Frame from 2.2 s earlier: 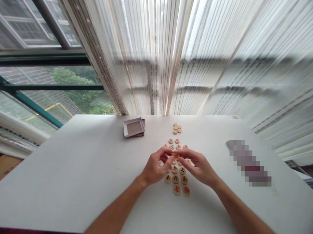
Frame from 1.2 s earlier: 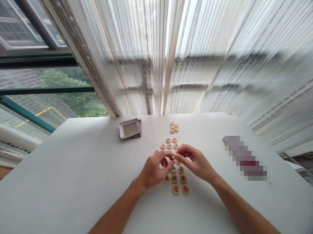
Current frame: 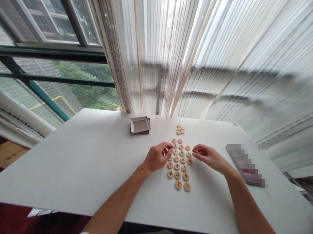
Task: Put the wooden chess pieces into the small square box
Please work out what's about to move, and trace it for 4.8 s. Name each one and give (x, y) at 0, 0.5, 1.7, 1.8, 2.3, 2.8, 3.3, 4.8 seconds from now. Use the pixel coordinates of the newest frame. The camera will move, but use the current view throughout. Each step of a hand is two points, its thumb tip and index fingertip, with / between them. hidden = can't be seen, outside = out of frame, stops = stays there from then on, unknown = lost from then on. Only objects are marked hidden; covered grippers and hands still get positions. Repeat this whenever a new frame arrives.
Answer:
round wooden chess piece with red character: (193, 153) (191, 160) (179, 154) (179, 154) (183, 151) (196, 160) (198, 171) (191, 170)
left hand: (172, 150)/(174, 148) (172, 150)/(174, 149) (181, 155)/(181, 152) (180, 154)/(180, 151) (179, 155)/(178, 150) (174, 149)/(174, 146) stops
right hand: (192, 153)/(192, 153) (191, 160)/(193, 160) (181, 159)/(178, 153) (182, 158)/(179, 152) (186, 154)/(184, 149) (196, 160)/(196, 159) (199, 170)/(198, 169) (191, 166)/(197, 171)

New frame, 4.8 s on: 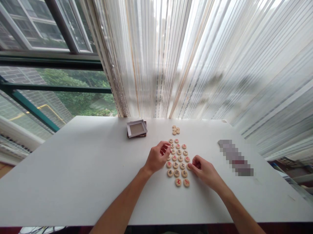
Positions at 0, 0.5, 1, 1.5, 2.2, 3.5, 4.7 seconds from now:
round wooden chess piece with red character: (174, 133) (174, 133) (174, 133) (174, 132) (179, 147) (179, 150) (178, 150)
left hand: (172, 148)/(172, 146) (171, 148)/(171, 146) (174, 140)/(173, 140) (176, 133)/(174, 130) (179, 151)/(178, 148) (181, 154)/(179, 150) (179, 153)/(177, 149)
right hand: (189, 164)/(195, 168) (192, 159)/(195, 162) (192, 134)/(192, 136) (192, 135)/(191, 137) (182, 154)/(180, 148) stops

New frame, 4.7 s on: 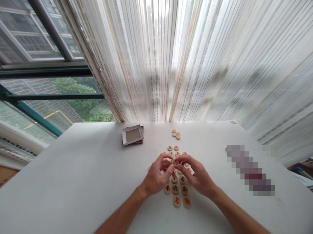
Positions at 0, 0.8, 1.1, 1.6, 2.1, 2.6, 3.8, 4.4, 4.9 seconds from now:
round wooden chess piece with red character: (175, 162) (177, 164) (176, 163) (177, 164) (176, 164) (176, 164) (178, 168) (178, 166) (176, 168)
left hand: (175, 166)/(174, 161) (176, 167)/(176, 162) (176, 166)/(174, 163) (175, 166)/(176, 162) (175, 165)/(174, 164) (176, 167)/(175, 162) (180, 175)/(180, 166) (176, 168)/(177, 163) (177, 168)/(174, 166)
right hand: (179, 167)/(176, 161) (179, 169)/(177, 162) (178, 171)/(174, 164) (179, 169)/(176, 163) (178, 171)/(175, 165) (179, 169)/(176, 161) (181, 166)/(181, 168) (181, 169)/(178, 164) (177, 174)/(176, 168)

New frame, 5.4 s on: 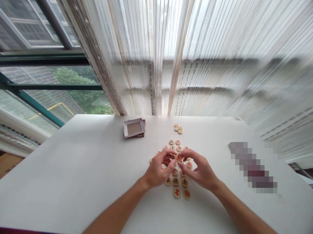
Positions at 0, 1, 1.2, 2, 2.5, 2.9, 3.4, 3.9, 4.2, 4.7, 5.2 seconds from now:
round wooden chess piece with red character: (179, 159) (179, 161) (179, 161) (177, 161) (179, 158) (178, 160) (179, 159) (178, 162) (178, 157) (183, 166) (200, 183)
left hand: (177, 161)/(178, 155) (182, 168)/(182, 160) (181, 167)/(181, 158) (179, 161)/(175, 159) (179, 164)/(179, 155) (179, 166)/(180, 157) (179, 164)/(178, 157) (177, 159)/(176, 159) (179, 163)/(179, 154) (184, 171)/(186, 165) (176, 161)/(178, 157)
right hand: (181, 164)/(180, 156) (181, 160)/(183, 162) (183, 159)/(182, 160) (179, 166)/(177, 162) (180, 164)/(179, 157) (180, 160)/(180, 159) (181, 164)/(179, 158) (179, 167)/(178, 160) (179, 160)/(179, 156) (184, 166)/(185, 166) (200, 181)/(201, 182)

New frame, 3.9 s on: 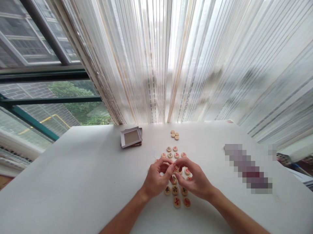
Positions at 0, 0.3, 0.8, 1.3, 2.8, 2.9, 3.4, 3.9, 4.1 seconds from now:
round wooden chess piece with red character: (176, 168) (176, 163) (181, 172) (199, 189) (192, 190) stops
left hand: (175, 166)/(174, 165) (177, 170)/(176, 161) (182, 178)/(183, 171) (174, 168)/(175, 164) (171, 165)/(172, 163) (170, 164)/(171, 162) (171, 146)/(172, 145) (174, 136)/(175, 134) (174, 136)/(174, 135)
right hand: (177, 173)/(175, 166) (177, 166)/(176, 162) (182, 173)/(183, 172) (199, 186)/(200, 188) (196, 181)/(199, 186) (197, 169)/(198, 173) (192, 140)/(192, 143) stops

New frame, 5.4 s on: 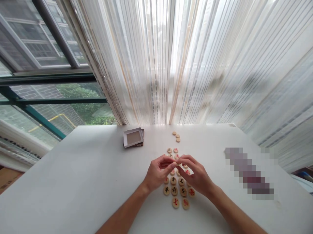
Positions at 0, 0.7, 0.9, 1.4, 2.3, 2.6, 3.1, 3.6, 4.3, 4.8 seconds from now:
round wooden chess piece: (176, 162) (175, 162) (175, 163) (183, 155) (173, 162) (174, 162) (191, 152) (192, 150) (194, 156) (193, 157)
left hand: (176, 165)/(176, 162) (176, 166)/(175, 161) (175, 165)/(174, 164) (158, 150)/(158, 151) (172, 165)/(173, 161) (174, 166)/(174, 162) (153, 147)/(155, 147) (159, 151)/(160, 152) (156, 149)/(157, 149) (157, 149)/(157, 150)
right hand: (179, 167)/(175, 164) (178, 169)/(173, 159) (179, 169)/(173, 160) (185, 160)/(180, 149) (176, 168)/(173, 162) (176, 167)/(174, 161) (190, 154)/(191, 151) (195, 151)/(192, 148) (194, 158)/(196, 157) (193, 158)/(193, 158)

